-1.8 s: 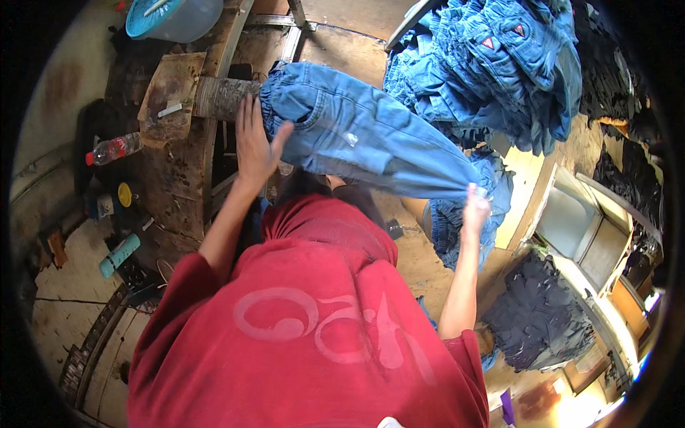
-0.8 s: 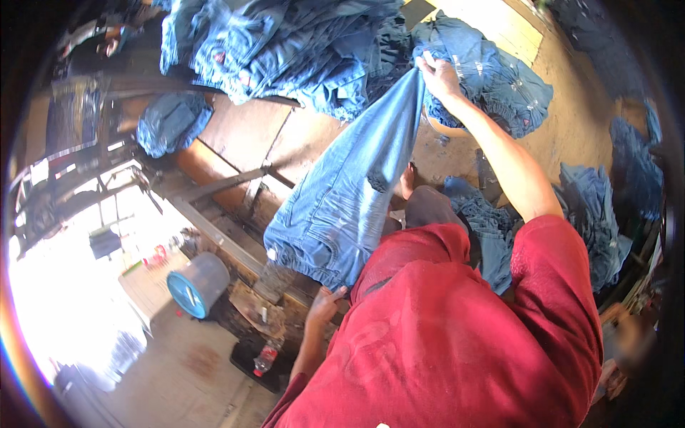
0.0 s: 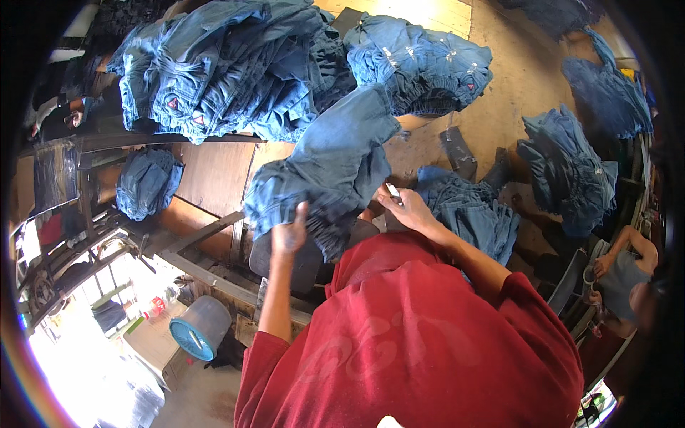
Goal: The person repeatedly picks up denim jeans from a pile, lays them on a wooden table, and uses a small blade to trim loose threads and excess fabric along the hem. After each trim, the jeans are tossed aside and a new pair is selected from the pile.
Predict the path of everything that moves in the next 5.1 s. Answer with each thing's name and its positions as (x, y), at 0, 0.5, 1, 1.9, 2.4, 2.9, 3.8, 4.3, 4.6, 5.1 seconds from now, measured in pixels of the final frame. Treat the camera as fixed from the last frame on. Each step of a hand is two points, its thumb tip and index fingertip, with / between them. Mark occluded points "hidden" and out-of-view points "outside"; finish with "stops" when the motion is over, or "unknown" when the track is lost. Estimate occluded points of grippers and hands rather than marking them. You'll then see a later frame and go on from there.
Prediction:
blue denim jeans: (326, 166) (318, 110) (301, 179) (315, 204) (317, 203) (292, 243) (307, 211) (307, 215) (305, 215) (311, 213)
small white-handled blade: (394, 194) (338, 158) (347, 143) (365, 115) hidden hidden hidden (295, 197) (294, 194) (306, 200)
left hand: (303, 207)/(297, 194) (234, 152)/(253, 118) (227, 231)/(238, 209) (318, 287)/(319, 282) (320, 280)/(322, 278) (267, 294)/(247, 296) (278, 152)/(280, 166) stops
right hand: (378, 201)/(388, 201) (345, 167)/(351, 156) (321, 257)/(319, 249) (351, 137)/(365, 119) (337, 92)/(345, 85) (346, 141)/(363, 128) (356, 133)/(365, 122) (302, 199)/(293, 195) (301, 199)/(292, 193) (314, 205)/(308, 201)

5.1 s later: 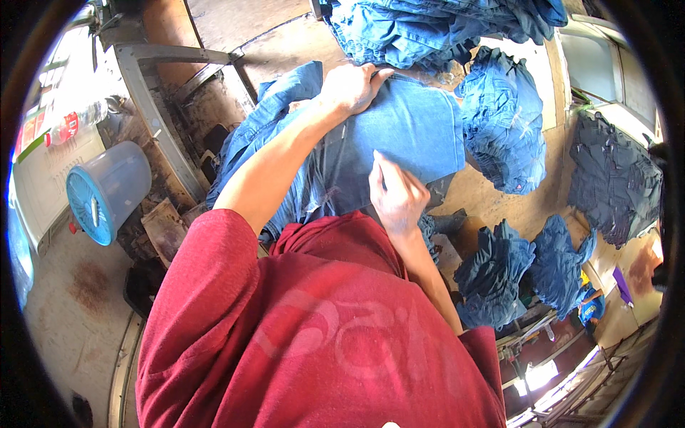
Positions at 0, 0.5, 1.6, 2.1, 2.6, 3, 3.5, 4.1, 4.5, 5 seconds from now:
small white-handled blade: (377, 155) (378, 174) (378, 160) (379, 163) (381, 163) (382, 164) (383, 168) (386, 168) (371, 136) (379, 165)
right hand: (379, 167)/(380, 160) (378, 183)/(378, 173) (382, 172)/(380, 166) (382, 174)/(381, 168) (385, 176)/(384, 170) (386, 175)/(384, 169) (385, 176)/(383, 167) (388, 174)/(388, 173) (372, 145)/(370, 139) (381, 175)/(380, 167)

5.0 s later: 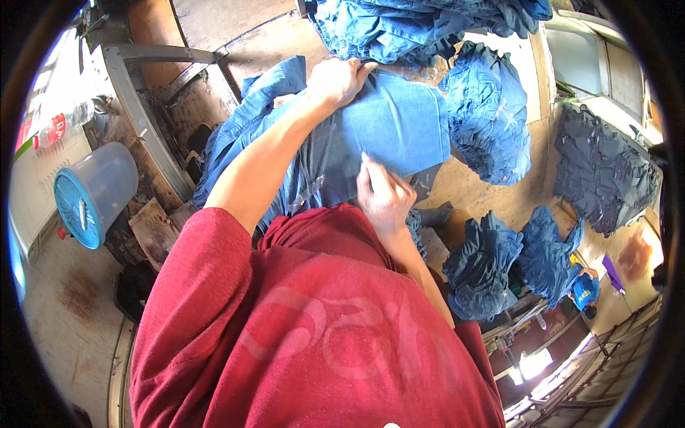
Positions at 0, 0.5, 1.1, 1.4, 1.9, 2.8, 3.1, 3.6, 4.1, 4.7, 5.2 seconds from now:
blue denim jeans: (332, 146) (333, 143) (335, 145) (328, 138) (322, 141) (315, 144) (307, 144) (308, 146) (317, 154) (331, 148) (332, 144)
small white-handled blade: (365, 157) (366, 177) (388, 165) (378, 163) (402, 141) (404, 147) (392, 151) (387, 142) (399, 158) (388, 174) (390, 168)
left hand: (374, 67)/(351, 72) (374, 67)/(351, 72) (372, 70)/(352, 65) (342, 165)/(342, 155) (341, 169)/(334, 162) (329, 164)/(321, 160) (357, 154)/(341, 148) (342, 150)/(333, 152) (373, 174)/(368, 164) (363, 167)/(361, 173) (358, 170)/(359, 178)
right hand: (368, 167)/(366, 159) (368, 183)/(367, 179) (388, 176)/(397, 164) (371, 155)/(377, 143) (393, 143)/(397, 141) (381, 138)/(375, 144) (375, 151)/(377, 150) (380, 144)/(389, 126) (380, 155)/(394, 137) (371, 176)/(371, 172) (370, 170)/(366, 173)

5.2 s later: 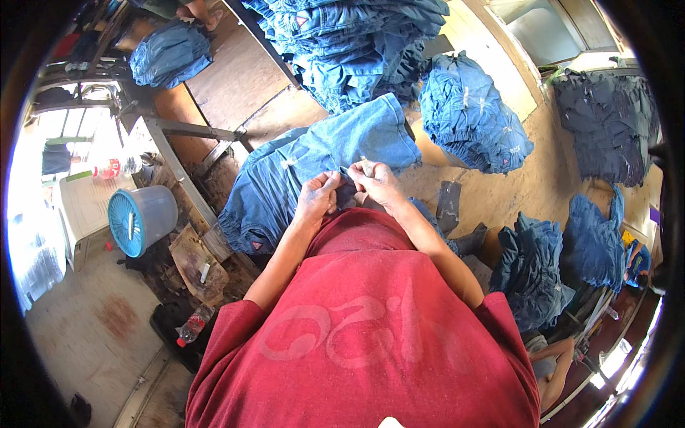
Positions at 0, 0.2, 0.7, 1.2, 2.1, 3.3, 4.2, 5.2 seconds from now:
blue denim jeans: (312, 157) (314, 156) (311, 161) (307, 162) (307, 162) (313, 161) (335, 147) (341, 143)
small white-handled blade: (366, 166) (360, 170) (369, 169) (369, 171) hidden hidden (335, 155) (346, 163)
left hand: (337, 171)/(343, 181) (340, 170)/(344, 178) (328, 175)/(333, 182) (329, 174)/(331, 184) (335, 174)/(338, 181) (335, 180)/(336, 188) (309, 169)/(307, 170) (314, 158)/(316, 160)
right hand: (349, 171)/(348, 176) (346, 173)/(349, 177) (352, 171)/(349, 174) (353, 174)/(352, 178) (344, 177)/(348, 179) (355, 167)/(363, 178) (326, 156)/(326, 160) (322, 166)/(327, 167)

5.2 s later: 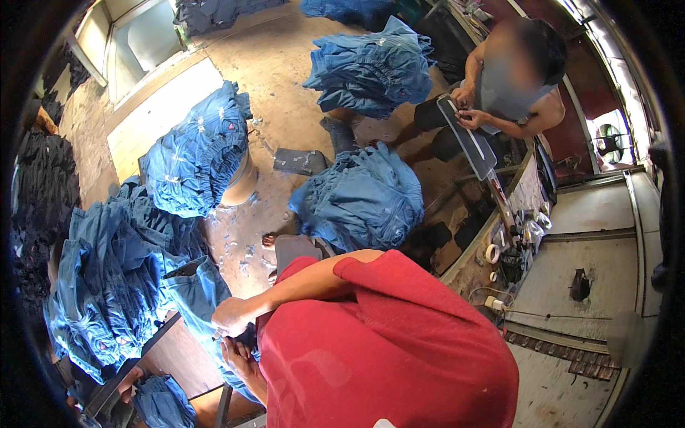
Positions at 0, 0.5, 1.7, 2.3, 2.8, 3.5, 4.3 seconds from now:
blue denim jeans: (209, 316) (213, 337) (219, 344) (218, 341) (216, 349) (215, 351) (218, 345)
small white-handled blade: (224, 314) (227, 310) (234, 310) (219, 307) (224, 333) (223, 341) (220, 299)
left hand: (222, 338)/(225, 335) (233, 335)/(240, 338) (234, 329)/(240, 333) (243, 347)/(221, 332) (244, 357)/(218, 331) (240, 352)/(220, 331) (228, 337)/(238, 333)
right hand: (227, 334)/(229, 328) (229, 324)/(236, 320) (234, 322)/(238, 320) (226, 308)/(218, 302) (239, 335)/(229, 332) (232, 336)/(224, 335) (219, 311)/(233, 303)

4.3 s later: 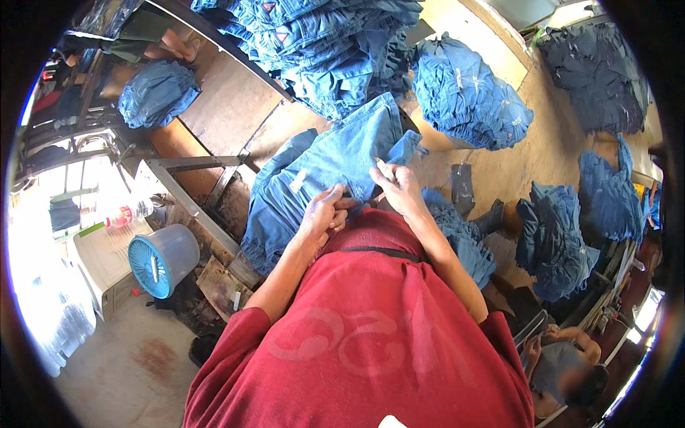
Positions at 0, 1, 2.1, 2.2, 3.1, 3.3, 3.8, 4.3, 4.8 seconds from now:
blue denim jeans: (321, 169) (315, 170) (317, 181) (328, 171) (494, 126) (539, 74) outside outside outside
small white-handled blade: (383, 167) hidden hidden hidden hidden hidden hidden (508, 105) (463, 108)
left hand: (341, 184)/(348, 194) (341, 207)/(333, 171) (241, 213)/(227, 204) (260, 214)/(249, 214) (402, 75)/(406, 76) outside unknown
right hand: (371, 169)/(378, 181) (384, 168)/(387, 166) (415, 117)/(423, 125) (433, 104)/(439, 112) (641, 170)/(632, 155) unknown

